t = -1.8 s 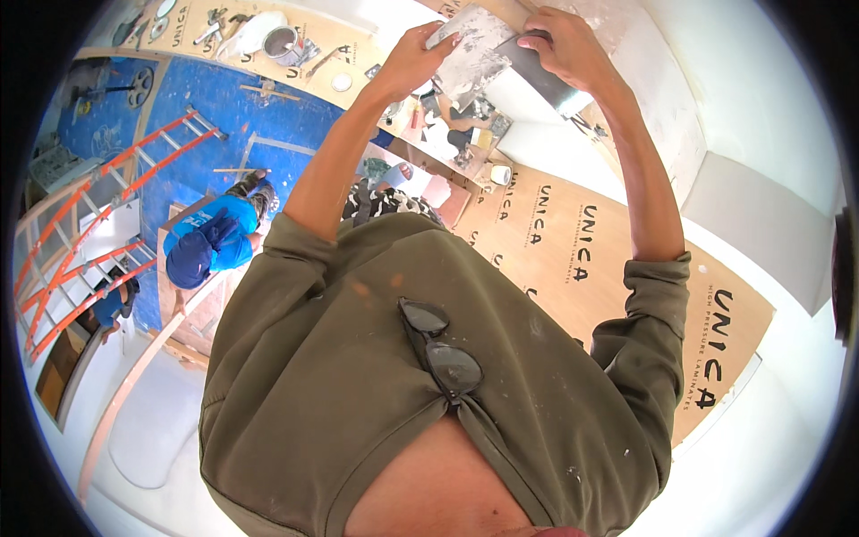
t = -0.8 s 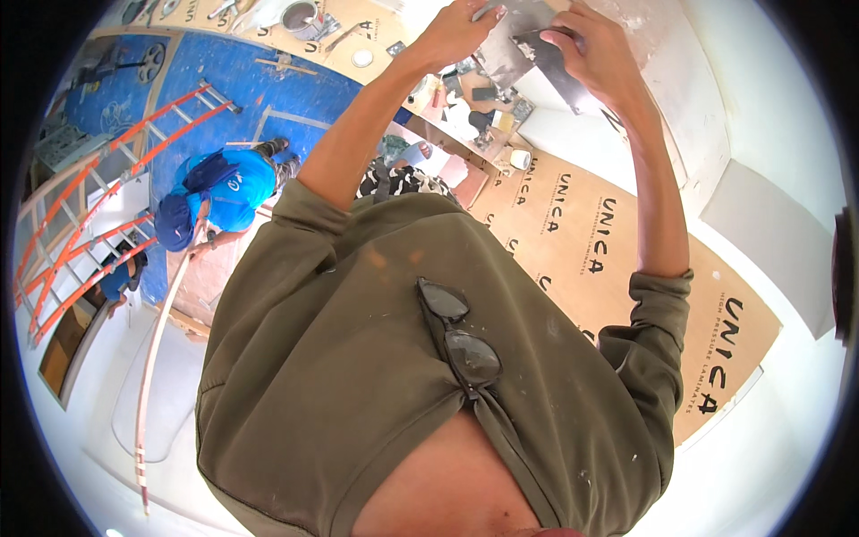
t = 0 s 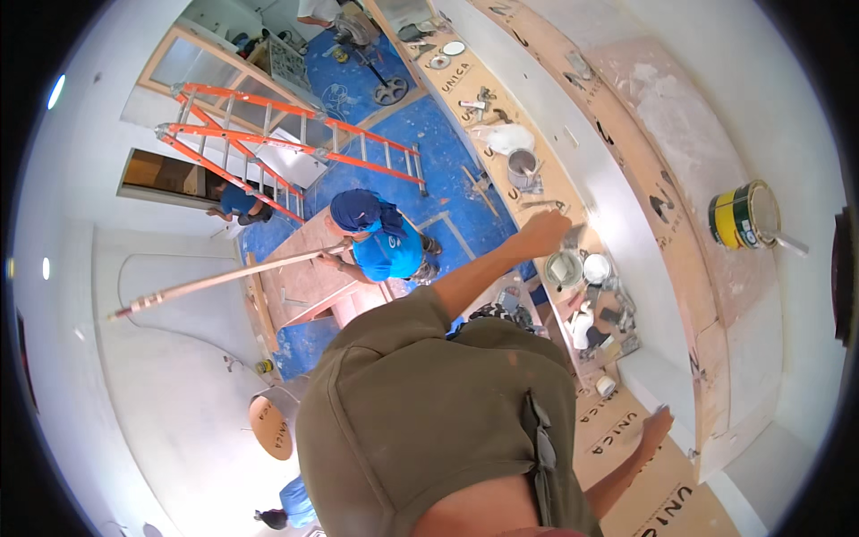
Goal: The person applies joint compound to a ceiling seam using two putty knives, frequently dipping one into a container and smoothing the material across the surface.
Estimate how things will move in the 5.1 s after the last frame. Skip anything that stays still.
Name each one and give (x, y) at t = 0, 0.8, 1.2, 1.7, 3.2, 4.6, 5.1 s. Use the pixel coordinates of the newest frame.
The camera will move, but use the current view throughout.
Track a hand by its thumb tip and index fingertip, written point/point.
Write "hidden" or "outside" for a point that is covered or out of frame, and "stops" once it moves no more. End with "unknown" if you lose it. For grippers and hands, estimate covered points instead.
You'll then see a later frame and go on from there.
small stained metal putty blade: hidden (642, 264) (566, 241) (626, 283) (610, 318) (640, 212) (658, 241)
large metal putty blade: hidden (629, 382) (637, 398) (673, 349) (624, 355) (636, 285) (632, 301)
left hand: (567, 246)/(564, 233) (629, 265)/(630, 260) (558, 237)/(556, 231) (622, 261)/(634, 259) (623, 301)/(621, 304) (620, 222)/(620, 230) (638, 258)/(635, 255)
right hand: (656, 404)/(668, 399) (651, 385)/(657, 385) (654, 411)/(654, 408) (696, 338)/(712, 342) (643, 352)/(644, 340) (686, 304)/(686, 294) (706, 276)/(731, 270)

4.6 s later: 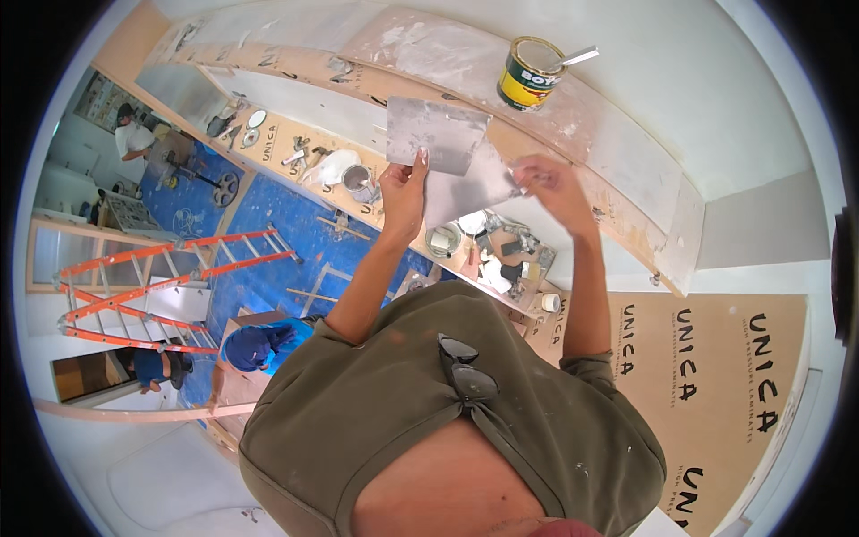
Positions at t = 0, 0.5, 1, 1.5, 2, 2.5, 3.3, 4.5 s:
small stained metal putty blade: (435, 134) (458, 141) (462, 158) (445, 167) (455, 130) (462, 132) (490, 127) (488, 137)
large metal putty blade: (470, 188) (471, 200) (468, 222) (452, 228) (476, 188) (471, 182) (485, 185) (485, 188)
long metal stirring stick: (574, 58) (574, 58) (574, 58) (574, 58) (571, 53) (566, 46) (564, 40) (568, 32)
left hand: (422, 152)/(430, 159) (449, 164)/(450, 166) (448, 181)/(449, 184) (431, 181)/(434, 187) (437, 137)/(447, 141) (440, 131)/(448, 137) (466, 132)/(470, 134) (471, 140)/(473, 140)
right hand: (521, 171)/(518, 165) (507, 130)/(524, 110) (532, 146)/(537, 142) (551, 209)/(559, 179) (555, 47)/(569, 56) (565, 37)/(572, 43) (558, 33)/(568, 37) (563, 18)/(565, 26)

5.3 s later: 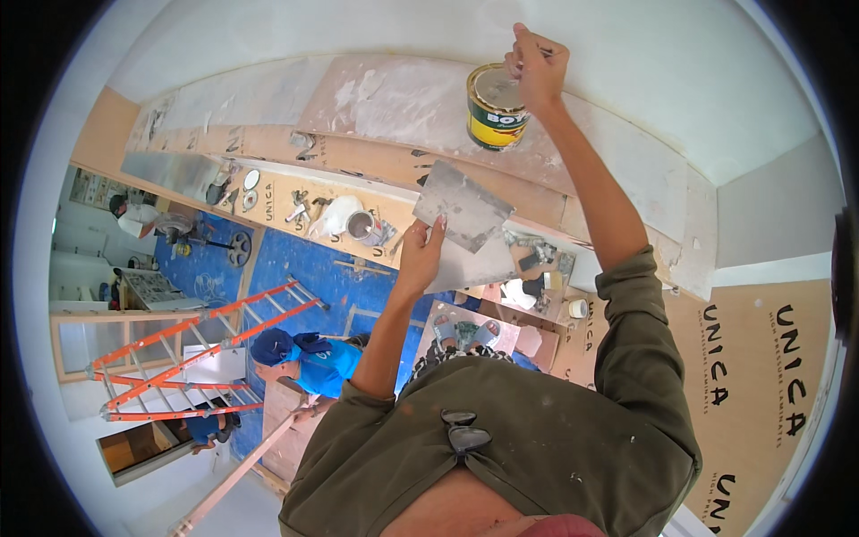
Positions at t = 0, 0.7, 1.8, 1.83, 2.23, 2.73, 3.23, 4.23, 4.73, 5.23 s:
small stained metal putty blade: (462, 205) (470, 196) (472, 183) (471, 180) (466, 159) (484, 144) (512, 98) (508, 103) (490, 97) (469, 68)
large metal putty blade: (472, 262) (478, 254) (477, 246) (477, 245) (465, 227) (481, 207) (514, 157) (478, 186) (459, 171) (450, 127)
long metal stirring stick: (515, 70) (519, 72) (520, 72) (518, 75) (543, 78) (564, 64) (599, 43) (622, 118) (617, 121) (597, 83)
left hand: (443, 220)/(448, 217) (452, 209)/(454, 201) (447, 195)/(452, 197) (445, 194)/(450, 196) (438, 172)/(432, 193) (461, 145)/(456, 175) (485, 100)/(485, 122) (446, 110)/(459, 109) (433, 113)/(452, 115) (425, 82)/(437, 93)
right hand: (517, 24)/(523, 61) (516, 30)/(525, 65) (514, 44)/(524, 63) (514, 49)/(525, 66) (577, 51)/(570, 69) (618, 43)/(609, 55) (673, 31)/(657, 38) (700, 208)/(701, 167) (694, 204)/(694, 165) (670, 139)/(665, 115)

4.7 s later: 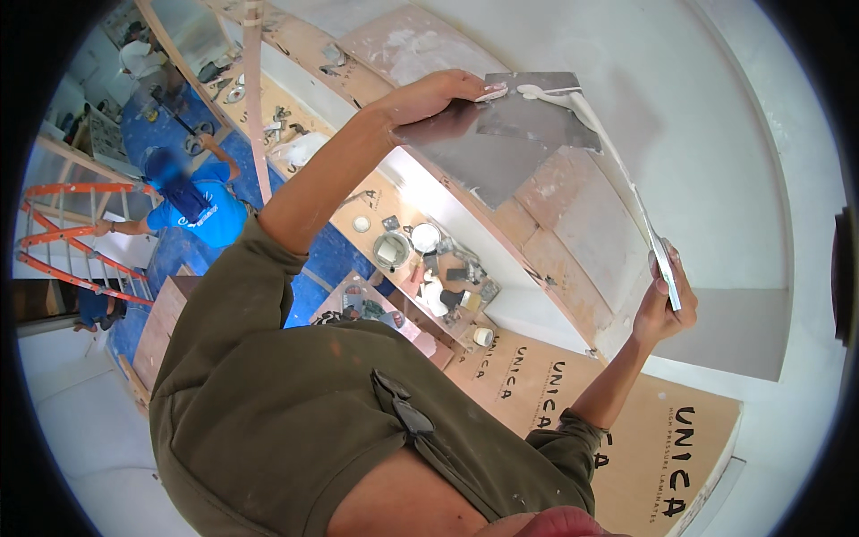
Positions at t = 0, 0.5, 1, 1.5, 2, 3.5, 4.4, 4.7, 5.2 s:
small stained metal putty blade: (537, 110) (535, 79) (513, 78) (499, 68) (514, 69) (527, 61) (532, 97) (520, 118) (481, 176)
large metal putty blade: (472, 153) (487, 114) (488, 103) (460, 86) (483, 105) (587, 285) (529, 169) (532, 202) (574, 266)
long metal stirring stick: (628, 185) (628, 150) (598, 147) (585, 132) (601, 134) (601, 134) (601, 134) (601, 134) hidden
left hand: (484, 94)/(494, 106) (492, 67)/(495, 81) (485, 71)/(483, 88) (471, 53)/(471, 67) (484, 62)/(488, 74) (509, 38)/(518, 52) (534, 64)/(532, 74) (531, 86)/(523, 94) (504, 129)/(498, 136)
right hand: (660, 277)/(671, 249) (662, 221)/(666, 203) (631, 207)/(635, 194) (597, 142)/(601, 135) (487, 125)/(503, 122) (565, 294)/(582, 286) (541, 181)/(546, 174) (550, 210)/(549, 191) (587, 275)/(587, 253)

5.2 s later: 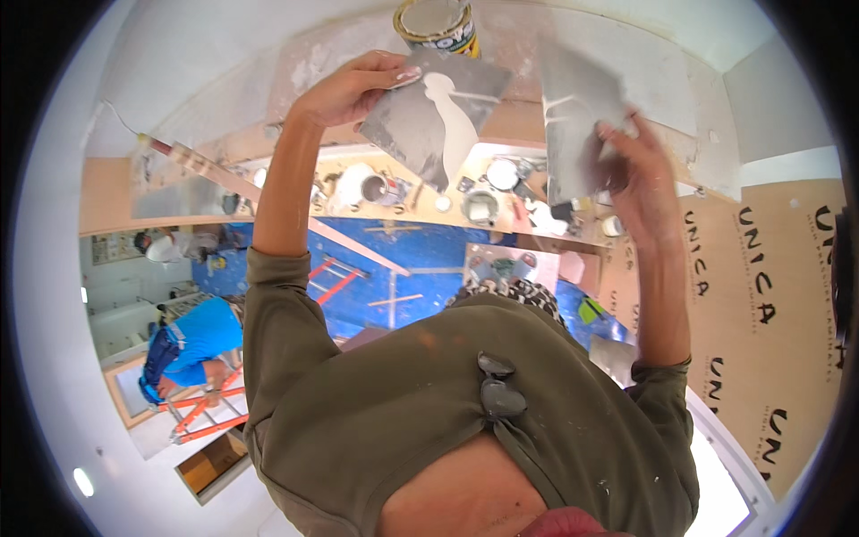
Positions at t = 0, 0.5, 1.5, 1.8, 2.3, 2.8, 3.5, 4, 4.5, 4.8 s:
small stained metal putty blade: (434, 115) (510, 186) (488, 223) (483, 232) (483, 228) (481, 252) (442, 233) (477, 186) (435, 178) (425, 174)
large metal putty blade: (582, 124) (498, 134) (514, 236) (477, 149) (485, 194) (512, 230) (692, 162) hidden hidden hidden
left hand: (405, 65)/(414, 71) (490, 110)/(514, 121) (489, 225)/(496, 235) (455, 195)/(466, 201) (451, 176)/(460, 178) (486, 231)/(495, 237) (403, 220)/(409, 214) (447, 188)/(458, 184) (415, 195)/(414, 180) (398, 174)/(410, 175)
right hand: (601, 123)/(588, 98) (551, 123)/(522, 111) (512, 220)/(513, 207) (501, 146)/(480, 135) (526, 164)/(483, 176) (525, 214)/(527, 206) (708, 187)/(700, 158) unknown

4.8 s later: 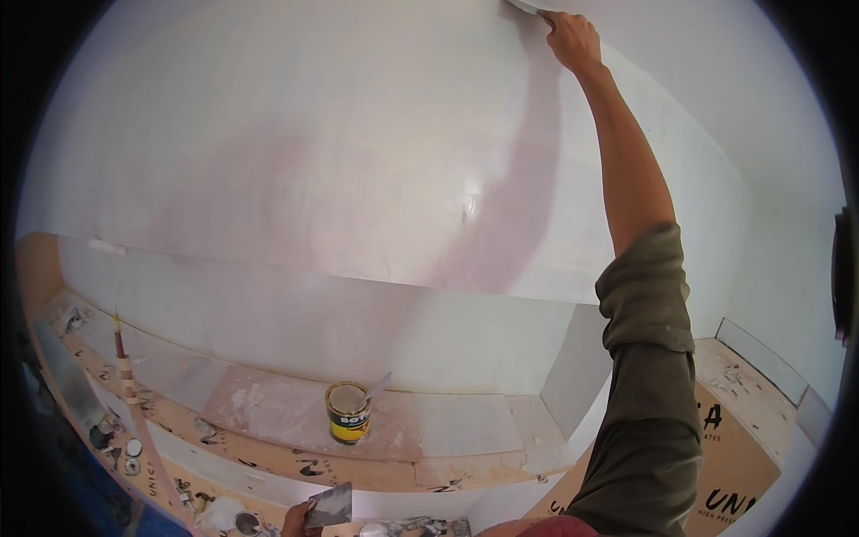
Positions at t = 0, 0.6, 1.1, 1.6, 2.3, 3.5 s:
small stained metal putty blade: (329, 506) (381, 489) (461, 448) (448, 439) (429, 500) (368, 491)
large metal putty blade: (529, 8) (514, 172) (521, 359) (490, 479) (455, 476) (582, 28)
left hand: (308, 502)/(317, 505) (359, 473)/(374, 476) (439, 426)/(446, 438) (425, 446)/(437, 449) (408, 471)/(411, 480) (351, 485)/(357, 488)
right hand: (556, 25)/(541, 11) (540, 192)/(519, 168) (531, 365)/(527, 367) (504, 480)/(495, 464) (480, 466)/(463, 466) (605, 36)/(597, 25)

